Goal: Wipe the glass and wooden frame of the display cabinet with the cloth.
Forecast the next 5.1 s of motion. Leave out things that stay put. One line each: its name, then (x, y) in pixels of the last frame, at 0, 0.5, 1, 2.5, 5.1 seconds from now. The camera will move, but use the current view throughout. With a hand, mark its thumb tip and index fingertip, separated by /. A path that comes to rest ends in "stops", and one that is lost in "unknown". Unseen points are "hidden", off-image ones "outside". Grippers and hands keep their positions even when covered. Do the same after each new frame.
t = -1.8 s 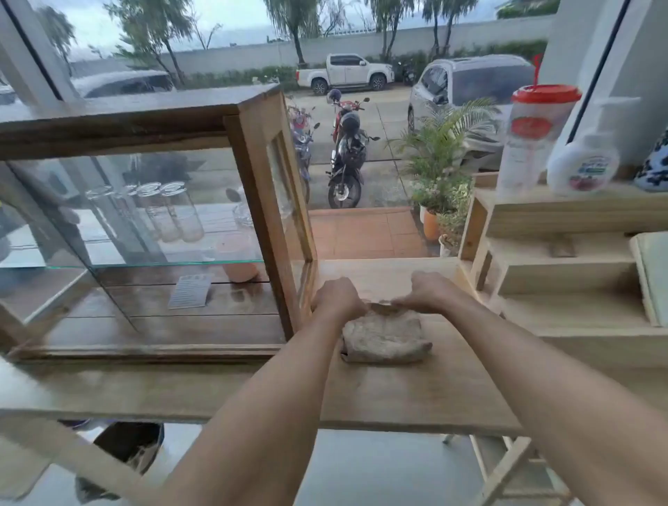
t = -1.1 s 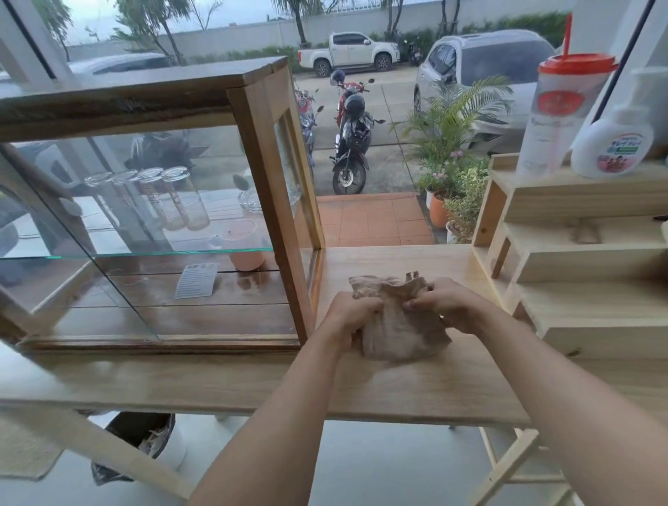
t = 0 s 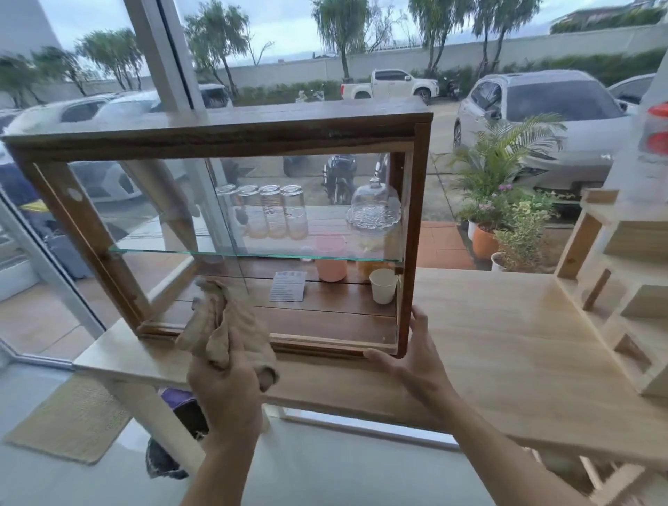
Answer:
tan cleaning cloth: (227, 332) (317, 270) (348, 225) (341, 252) hidden
left hand: (240, 317)/(226, 313) (332, 284)/(326, 248) (362, 237)/(337, 179) (361, 260)/(359, 228) unknown
right hand: (364, 353)/(401, 304) (365, 335)/(402, 304) (365, 336)/(401, 309) (367, 341)/(400, 310) unknown

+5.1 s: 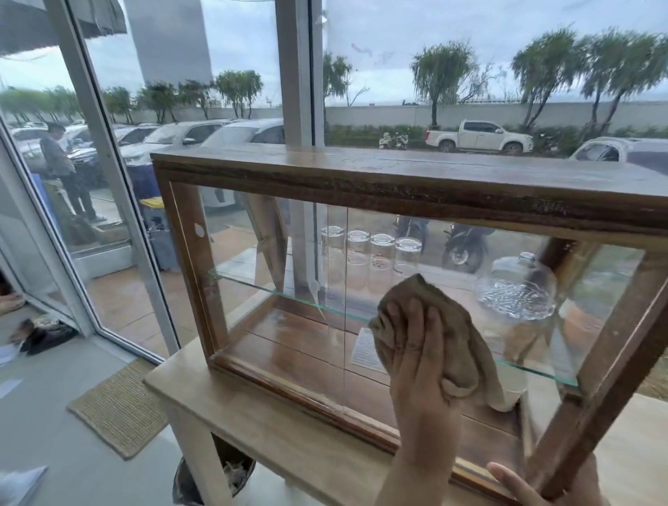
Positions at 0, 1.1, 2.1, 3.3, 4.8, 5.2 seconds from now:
tan cleaning cloth: hidden hidden (525, 358) (550, 355) (397, 378) (383, 375)

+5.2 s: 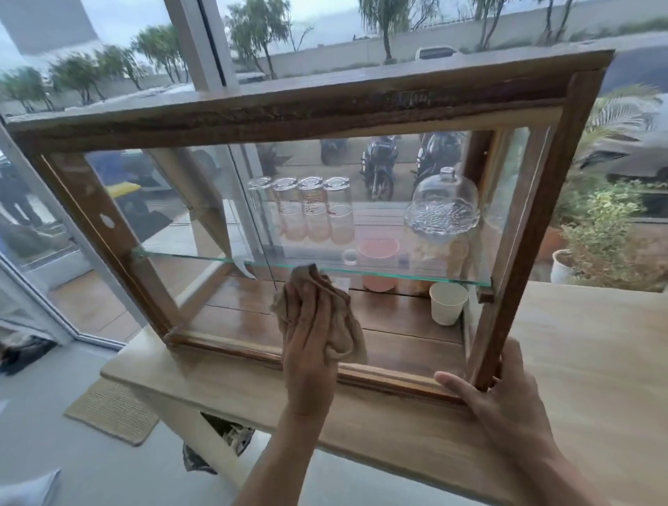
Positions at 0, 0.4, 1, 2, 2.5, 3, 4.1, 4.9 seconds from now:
tan cleaning cloth: (318, 313) (326, 325) (376, 370) (373, 377) (363, 369) (363, 353) (349, 344) (363, 339)
left hand: (333, 314)/(323, 287) (334, 325)/(338, 296) (379, 375)/(408, 368) (369, 371)/(399, 365) (368, 370)/(381, 346) (379, 369)/(335, 341) (367, 356)/(330, 332) (362, 352)/(358, 319)
right hand: (437, 382)/(478, 349) (434, 381)/(476, 350) (440, 318)/(484, 276) (445, 315)/(492, 287) (450, 320)/(491, 290) (450, 324)/(492, 291) (451, 315)/(500, 297) (446, 307)/(486, 273)

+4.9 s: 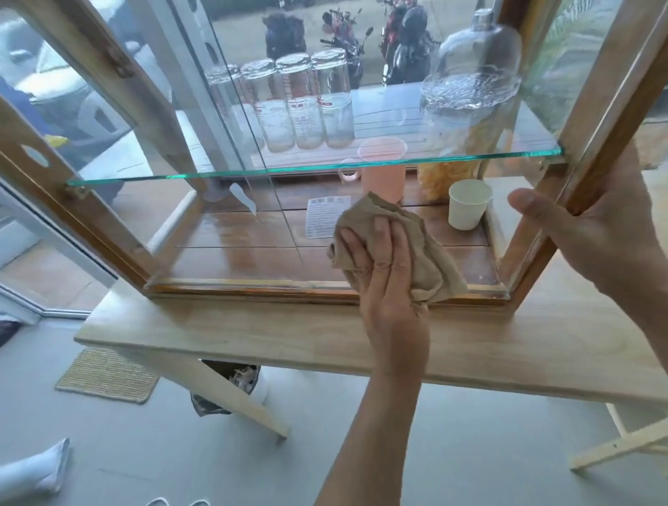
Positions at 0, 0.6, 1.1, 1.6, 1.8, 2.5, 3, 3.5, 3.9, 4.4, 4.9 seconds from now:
tan cleaning cloth: (391, 250) (422, 269) (372, 284) (397, 286) (360, 271) (350, 253) (417, 247) (361, 183) (362, 126) (347, 148) (238, 205)
left hand: (391, 266)/(384, 227) (420, 273)/(454, 262) (374, 285)/(406, 272) (402, 291)/(421, 263) (356, 279)/(366, 244) (377, 282)/(321, 246) (430, 257)/(404, 221) (384, 199)/(357, 162) (401, 132)/(365, 89) (373, 156)/(363, 110) (242, 206)/(225, 173)
right hand: (518, 183)/(566, 133) (516, 192)/(554, 151) (516, 194)/(551, 149) (515, 186)/(552, 142) (516, 190)/(557, 139) (516, 190)/(551, 152) (518, 191)/(550, 149) (526, 188)/(557, 147) (525, 191)/(552, 151) (524, 193)/(559, 153) (628, 195)/(660, 158)

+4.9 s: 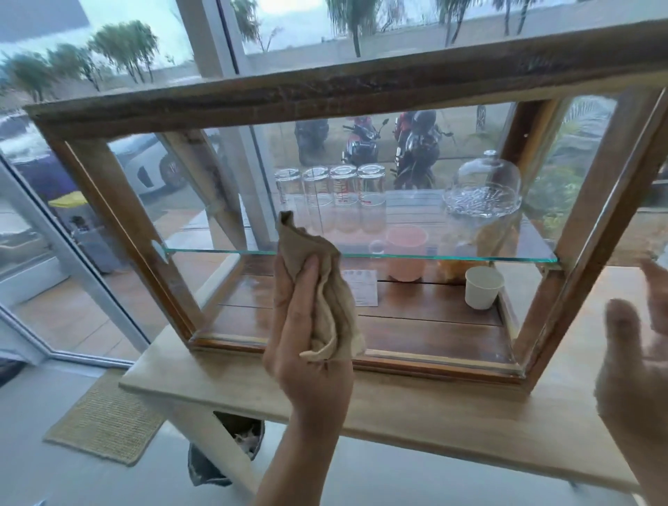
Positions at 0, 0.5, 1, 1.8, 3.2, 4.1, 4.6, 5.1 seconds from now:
tan cleaning cloth: (316, 290) (202, 291) (197, 300) (233, 299) (243, 253) (181, 201) (152, 219) (164, 232)
left hand: (321, 291)/(309, 266) (208, 294)/(196, 267) (221, 300)/(185, 269) (248, 300)/(252, 277) (254, 261)/(250, 227) (185, 210)/(176, 182) (167, 230)/(143, 203) (176, 242)/(160, 217)
right hand: (610, 302)/(634, 273) (349, 365)/(369, 329) (295, 384)/(332, 331) (302, 396)/(332, 333) (297, 409)/(324, 334) (281, 376)/(328, 337) (287, 396)/(330, 338) (289, 402)/(325, 339)

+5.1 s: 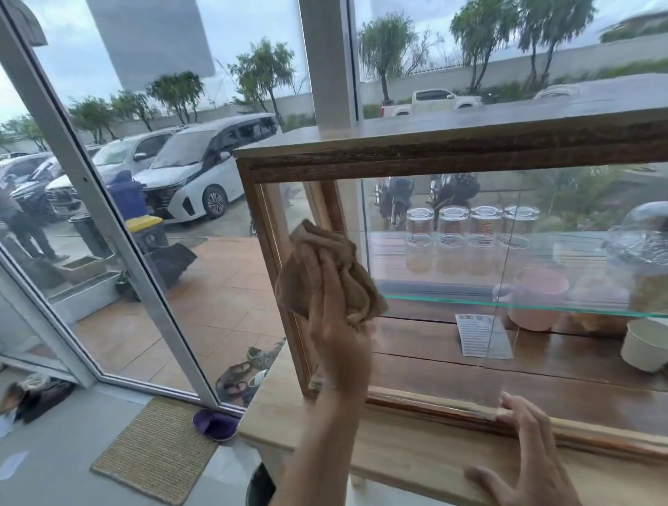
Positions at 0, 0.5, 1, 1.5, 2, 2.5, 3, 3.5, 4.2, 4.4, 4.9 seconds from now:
tan cleaning cloth: (329, 274) (368, 307) (426, 344) (468, 282) (410, 248) (347, 277) (401, 385) (436, 389) (403, 381) (426, 379) (393, 367)
left hand: (343, 285)/(323, 258) (383, 313)/(386, 282) (433, 348)/(469, 326) (473, 282)/(508, 265) (415, 247)/(435, 218) (360, 281)/(371, 256) (413, 396)/(437, 383) (452, 406)/(479, 393) (412, 388)/(437, 373) (438, 388)/(460, 373) (404, 369)/(427, 353)
right hand: (465, 478)/(485, 398) (462, 493)/(482, 395) (467, 478)/(494, 395) (463, 477)/(495, 392) (462, 483)/(487, 389) (468, 483)/(492, 394) (469, 472)/(501, 393) stops

